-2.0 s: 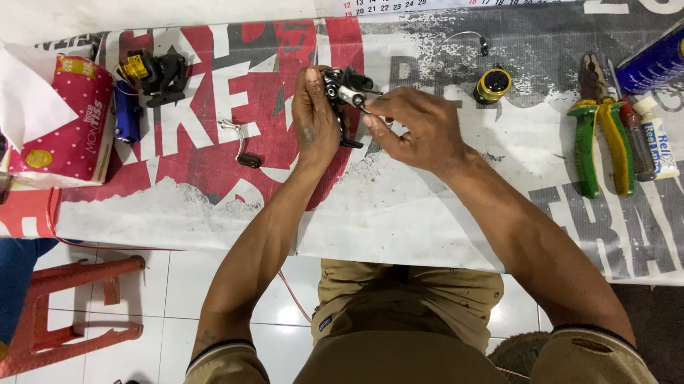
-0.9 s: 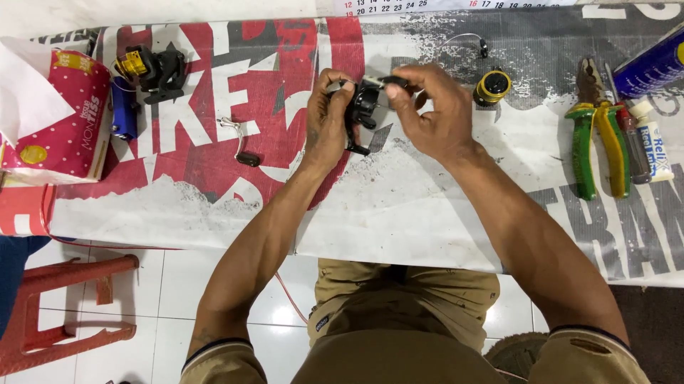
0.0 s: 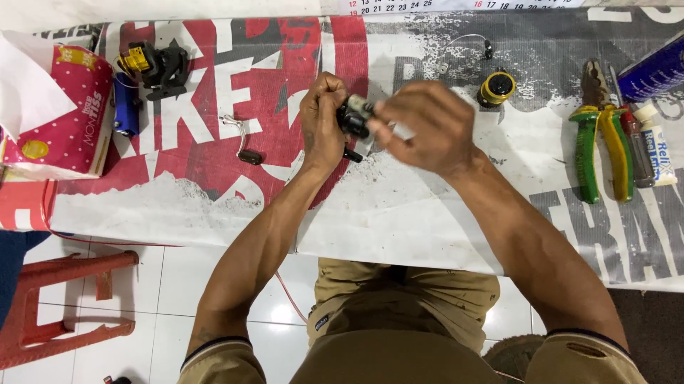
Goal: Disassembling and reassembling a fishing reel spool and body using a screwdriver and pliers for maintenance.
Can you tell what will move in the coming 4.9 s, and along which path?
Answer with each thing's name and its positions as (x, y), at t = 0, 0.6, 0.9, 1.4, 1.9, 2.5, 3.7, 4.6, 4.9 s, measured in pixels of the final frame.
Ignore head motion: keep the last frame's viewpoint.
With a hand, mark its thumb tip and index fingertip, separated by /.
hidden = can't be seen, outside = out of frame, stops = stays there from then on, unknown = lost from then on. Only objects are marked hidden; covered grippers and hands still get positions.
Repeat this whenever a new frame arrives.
black fishing reel body: (354, 117) (357, 83) (359, 94) (354, 86) (364, 93) (370, 99) (358, 94) stops
left hand: (337, 90)/(342, 104) (336, 79)/(352, 55) (338, 81)/(359, 69) (325, 75)/(347, 61) (339, 76)/(361, 66) (343, 79)/(367, 72) (332, 68)/(362, 70) (339, 77)/(352, 66) (341, 75)/(351, 66)
right hand: (375, 119)/(382, 110) (383, 103)/(384, 130) (405, 89)/(396, 111) (380, 104)/(375, 129) (407, 83)/(395, 107) (413, 68)/(404, 99) (377, 104)/(380, 108) (379, 114)/(395, 134) (384, 108)/(392, 119)

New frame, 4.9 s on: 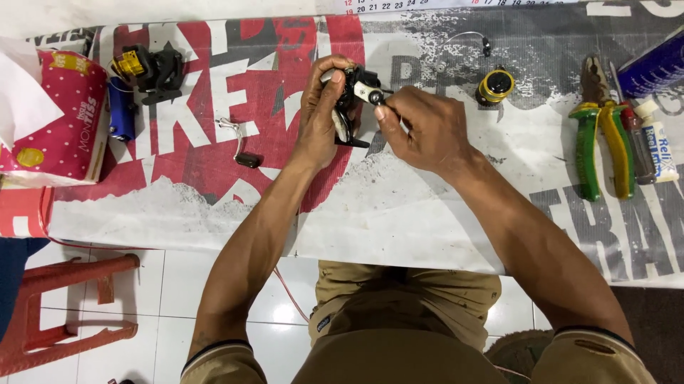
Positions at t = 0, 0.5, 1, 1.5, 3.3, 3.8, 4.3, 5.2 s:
black fishing reel body: (355, 94) (350, 90) (369, 102) (357, 93) (343, 88) (346, 90) (344, 99) (342, 102)
left hand: (338, 78)/(349, 68) (329, 74)/(341, 65) (354, 83)/(367, 79) (340, 74)/(351, 68) (324, 67)/(344, 108) (319, 68)/(347, 107) (322, 72)/(352, 105) (319, 83)/(364, 77)
right hand: (383, 110)/(391, 121) (373, 118)/(373, 118) (418, 79)/(406, 57) (380, 123)/(367, 106) (449, 83)/(444, 72) (454, 145)/(449, 142) (449, 150)/(447, 150) (442, 142)/(443, 134)

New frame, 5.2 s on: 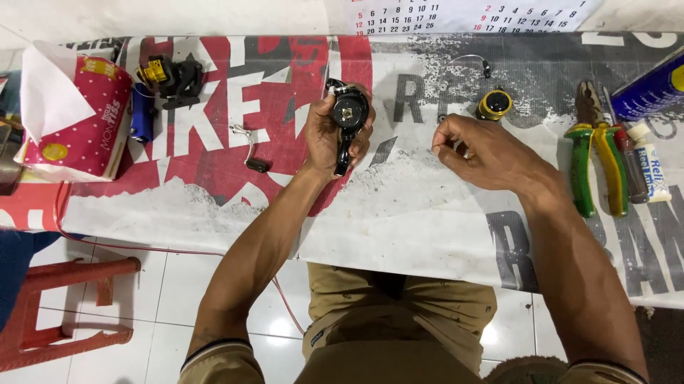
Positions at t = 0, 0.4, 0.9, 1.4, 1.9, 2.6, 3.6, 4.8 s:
black fishing reel body: (348, 113) (351, 115) (359, 123) (362, 118) (365, 116) (343, 115) (353, 112) (354, 116)
left hand: (328, 95)/(369, 91) (332, 96)/(370, 93) (342, 103)/(376, 98) (343, 99)/(375, 106) (344, 100)/(373, 99) (317, 93)/(364, 106) (332, 94)/(351, 84) (336, 102)/(353, 99)
right hand: (441, 153)/(442, 146) (435, 143)/(426, 137) (434, 138)/(429, 135) (432, 138)/(429, 133) (424, 145)/(418, 141) (425, 147)/(419, 139) (394, 163)/(384, 130) (555, 174)/(603, 158)

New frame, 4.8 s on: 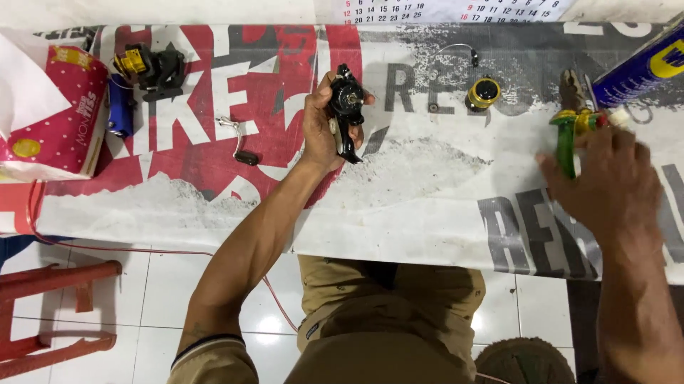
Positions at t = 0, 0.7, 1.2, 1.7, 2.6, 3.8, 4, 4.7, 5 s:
green and yellow pliers: (575, 118) (580, 121) (595, 116) (513, 149) (434, 128) stops
left hand: (329, 89)/(345, 87) (333, 90)/(348, 78) (332, 92)/(345, 83) (335, 96)/(348, 82) (345, 110)/(353, 88) (360, 106)/(356, 94) (360, 107)/(355, 93) (362, 110)/(354, 93) (357, 106)/(352, 91)
right hand: (542, 159)/(586, 142) (558, 149)/(588, 147) (590, 157)/(602, 147) (511, 185)/(500, 147) (473, 169)/(459, 123) (462, 171)/(457, 134) (462, 169)/(458, 136) (463, 169)/(463, 144) (455, 174)/(461, 144)

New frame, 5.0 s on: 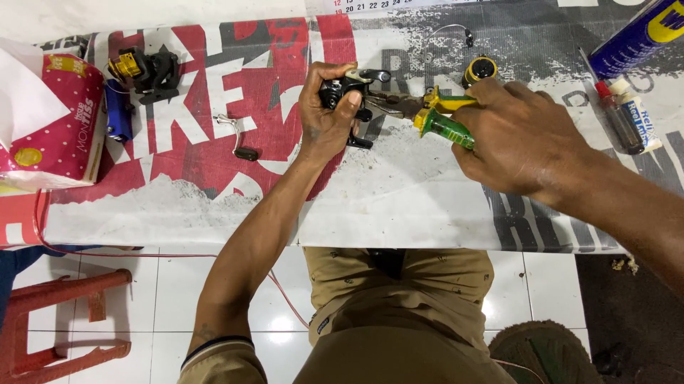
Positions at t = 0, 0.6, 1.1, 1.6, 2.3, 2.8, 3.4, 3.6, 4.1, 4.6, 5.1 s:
black fishing reel body: (346, 97) (332, 94) (341, 95) (341, 95) (339, 96) (343, 97) (337, 93) (338, 94) (341, 98) (328, 96) (324, 91)
green and yellow pliers: (427, 110) (425, 119) (421, 105) (422, 101) (418, 102) (409, 88) (418, 104) (419, 107) (417, 112) (422, 120) (523, 87)
left hand: (352, 91)/(346, 77) (314, 75)/(343, 71) (330, 83)/(337, 71) (344, 91)/(340, 70) (339, 86)/(334, 81) (338, 79)/(344, 77) (338, 86)/(336, 69) (341, 89)/(338, 70) (323, 82)/(336, 65) (309, 77)/(337, 71) (305, 74)/(337, 77)
right hand: (456, 153)/(460, 123) (458, 163)/(455, 124) (451, 151)/(451, 108) (457, 149)/(457, 103) (466, 134)/(463, 106) (475, 74)/(484, 74) (453, 145)/(456, 116) (453, 150)/(458, 126) (453, 157)/(457, 126) (456, 167)/(454, 127) (535, 135)/(551, 120)

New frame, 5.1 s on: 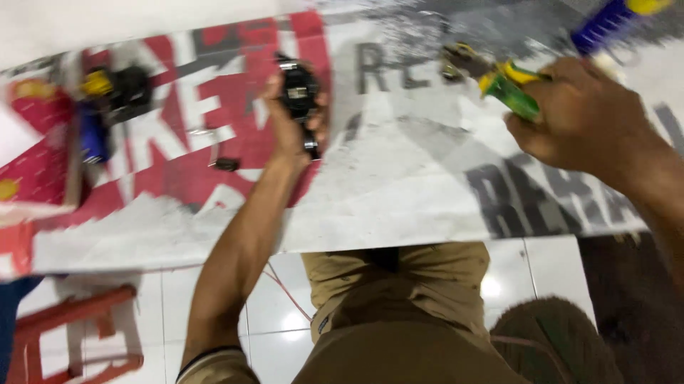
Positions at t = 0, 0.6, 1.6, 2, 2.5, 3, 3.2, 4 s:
black fishing reel body: (298, 95) (302, 95) (301, 100) (307, 103) (314, 105) (312, 106) (318, 105) (328, 114)
green and yellow pliers: (498, 78) (525, 120) (514, 123) stops
left hand: (276, 80)/(310, 80) (283, 78)/(312, 78) (280, 88)/(311, 79) (288, 87)/(314, 83) (294, 91)/(318, 83) (292, 89)/(323, 83) (298, 90)/(328, 84) (317, 94)/(344, 71)
right hand: (517, 126)/(533, 108) (516, 159)/(535, 132) (396, 122)/(394, 125) (393, 118)/(390, 112) (347, 101)/(350, 98) (355, 93)/(352, 92) (353, 91)/(350, 87) (355, 80)/(353, 69)

